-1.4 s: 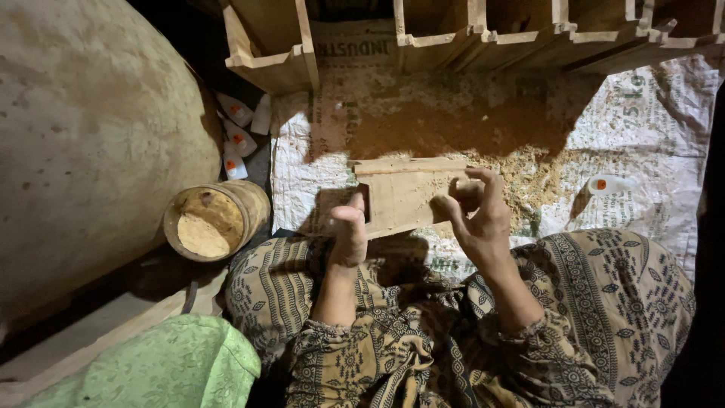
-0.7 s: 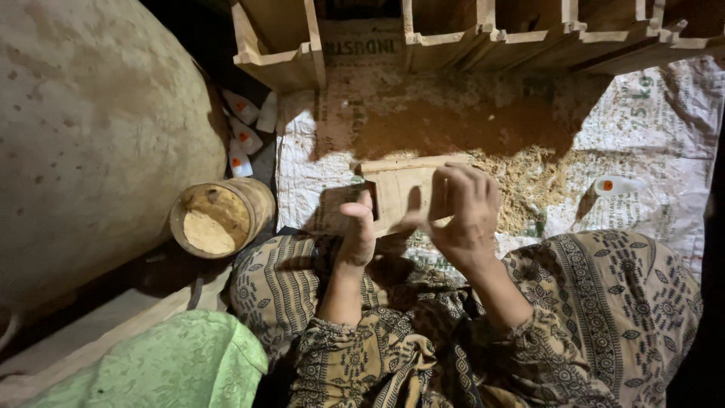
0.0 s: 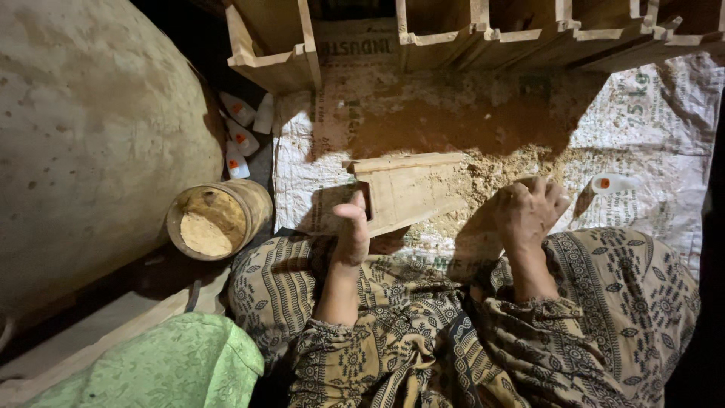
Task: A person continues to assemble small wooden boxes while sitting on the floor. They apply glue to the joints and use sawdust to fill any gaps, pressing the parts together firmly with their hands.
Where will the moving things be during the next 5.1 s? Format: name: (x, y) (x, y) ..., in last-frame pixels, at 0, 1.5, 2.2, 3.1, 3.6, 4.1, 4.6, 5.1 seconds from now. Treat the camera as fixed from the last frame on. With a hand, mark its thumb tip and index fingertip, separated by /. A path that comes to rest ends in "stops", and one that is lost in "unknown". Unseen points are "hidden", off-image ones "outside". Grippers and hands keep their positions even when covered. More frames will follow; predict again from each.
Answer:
small wooden box: (408, 192) (412, 197) (400, 183) stops
small white glue bottle with orange label: (611, 184) (611, 184) (615, 188) (416, 237) (396, 250) (389, 253) stops
left hand: (358, 197)/(369, 178) (353, 196)/(380, 175) (376, 186)/(399, 176) (357, 200)/(359, 179) (350, 197)/(367, 172) (336, 196)/(357, 161) (320, 203)/(371, 168) (321, 203)/(372, 168)
right hand: (513, 193)/(511, 194) (435, 192)/(450, 186) (589, 184)/(628, 192) (424, 242)/(422, 221) (413, 251)/(408, 234) (408, 258)/(401, 243) (401, 257)/(401, 241) (400, 258)/(401, 243)

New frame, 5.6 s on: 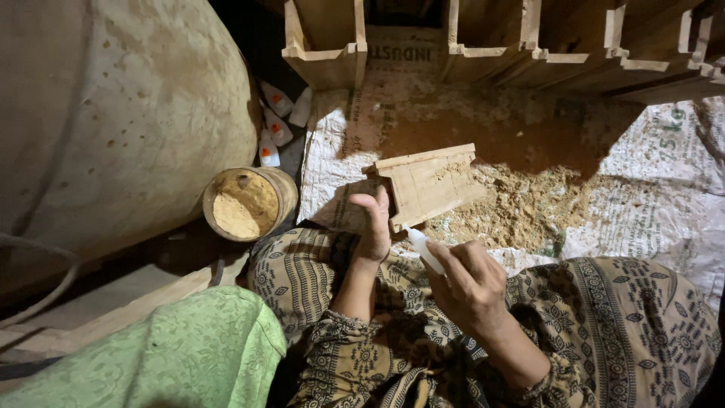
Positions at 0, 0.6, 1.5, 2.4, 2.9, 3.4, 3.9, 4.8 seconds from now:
small white glue bottle with orange label: (427, 250) (428, 251) (426, 252) (445, 244) (456, 241) (465, 238) (476, 234) (486, 232)
left hand: (356, 196)/(401, 171) (355, 199)/(402, 168) (358, 198)/(405, 171) (385, 191)/(396, 166) (381, 194)/(397, 169) (370, 194)/(397, 171) (373, 195)/(398, 168) (350, 210)/(383, 184)
right hand: (431, 258)/(434, 244) (427, 259)/(432, 244) (425, 258)/(433, 245) (445, 253)/(446, 244) (456, 247)/(457, 238) (463, 244)/(466, 235) (471, 240)/(477, 230) (482, 235)/(485, 228)

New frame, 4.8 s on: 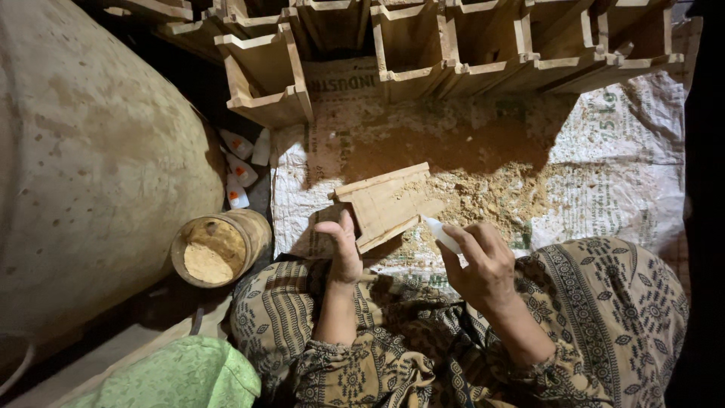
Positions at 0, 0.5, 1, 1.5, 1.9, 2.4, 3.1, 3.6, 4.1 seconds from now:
small wooden box: (385, 206) (386, 207) (389, 206) (380, 200) (373, 179) (347, 203) (390, 219) (422, 236) (406, 250)
small white glue bottle with orange label: (446, 237) (453, 232) (466, 228) (547, 202) (609, 196) (585, 187) (579, 194) stops
left hand: (324, 236)/(353, 205) (327, 231)/(365, 194) (338, 228)/(354, 204) (360, 222)/(354, 208) (381, 208)/(366, 189) (338, 203)/(337, 214) (386, 273)/(384, 268) (404, 292)/(399, 306) (380, 269)/(368, 265)
right hand: (446, 239)/(446, 232) (452, 235)/(455, 228) (464, 230)/(468, 223) (536, 208)/(550, 194) (594, 199)/(600, 192) (570, 187)/(578, 183) (568, 207)/(589, 188) (521, 229)/(495, 229) (471, 258)/(453, 248)

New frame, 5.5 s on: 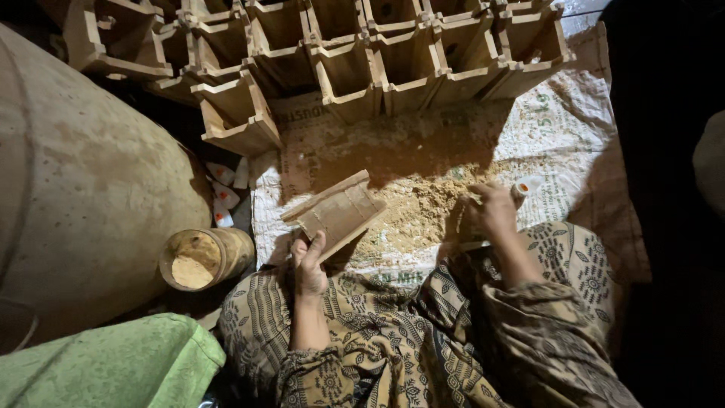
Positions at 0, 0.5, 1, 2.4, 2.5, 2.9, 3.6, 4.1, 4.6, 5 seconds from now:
small wooden box: (335, 215) (344, 217) (351, 219) (357, 219) (357, 220) (359, 220) (348, 216) (347, 215) stops
left hand: (317, 234)/(307, 253) (323, 234)/(316, 251) (336, 235)/(321, 255) (345, 236)/(329, 259) (345, 237)/(331, 260) (342, 240)/(339, 255) (330, 236)/(330, 251) (334, 235)/(333, 254) (328, 229)/(327, 245) (318, 229)/(324, 228)
right hand: (466, 206)/(465, 192) (442, 206)/(443, 206) (393, 228)/(399, 212) (401, 222)/(404, 218) (397, 228)/(404, 221) (395, 238)/(409, 217) (384, 240)/(380, 226) (381, 237)/(381, 215) (409, 215)/(416, 208) (455, 206)/(461, 205)

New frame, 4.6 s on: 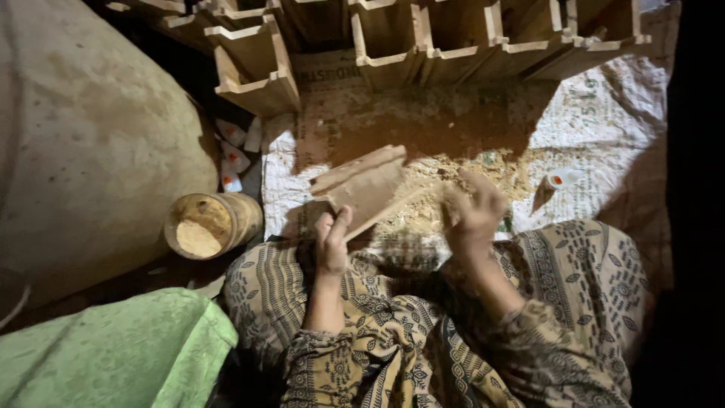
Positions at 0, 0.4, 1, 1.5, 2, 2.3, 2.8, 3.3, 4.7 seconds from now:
small wooden box: (365, 192) (364, 190) (373, 195) (367, 194) (370, 194) (373, 195) (375, 196) (377, 200) (377, 192)
left hand: (349, 206)/(345, 222) (337, 205)/(342, 204) (341, 209)/(353, 205) (333, 200)/(347, 199) (335, 208)/(349, 204) (336, 209)/(352, 209) (328, 205)/(341, 187) (336, 207)/(345, 197) (323, 209)/(344, 190)
right hand: (435, 199)/(444, 192) (479, 193)/(486, 191) (395, 208)/(394, 207) (378, 239)/(376, 223) (383, 235)/(381, 213) (392, 228)/(395, 207) (396, 218)/(402, 195) (377, 221)/(385, 172) (453, 191)/(457, 191)

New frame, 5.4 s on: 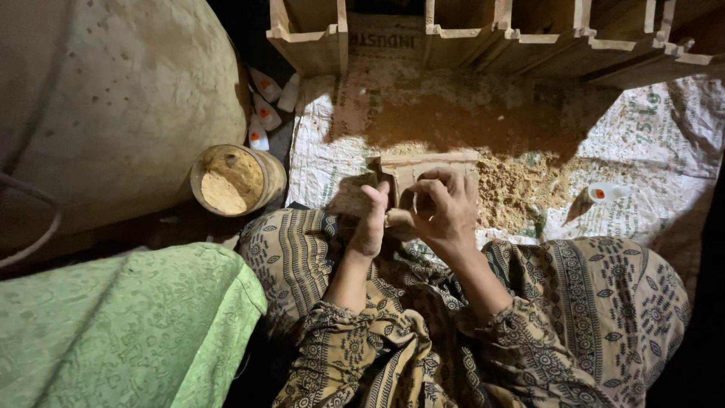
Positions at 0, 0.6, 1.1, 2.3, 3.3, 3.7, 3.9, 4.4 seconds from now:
right hand: (408, 207)/(416, 190) (417, 197)/(434, 178) (405, 214)/(426, 179) (473, 183)/(495, 168) (466, 216)/(477, 186) (460, 219)/(473, 188) (464, 213)/(473, 188) (476, 208)/(483, 187)

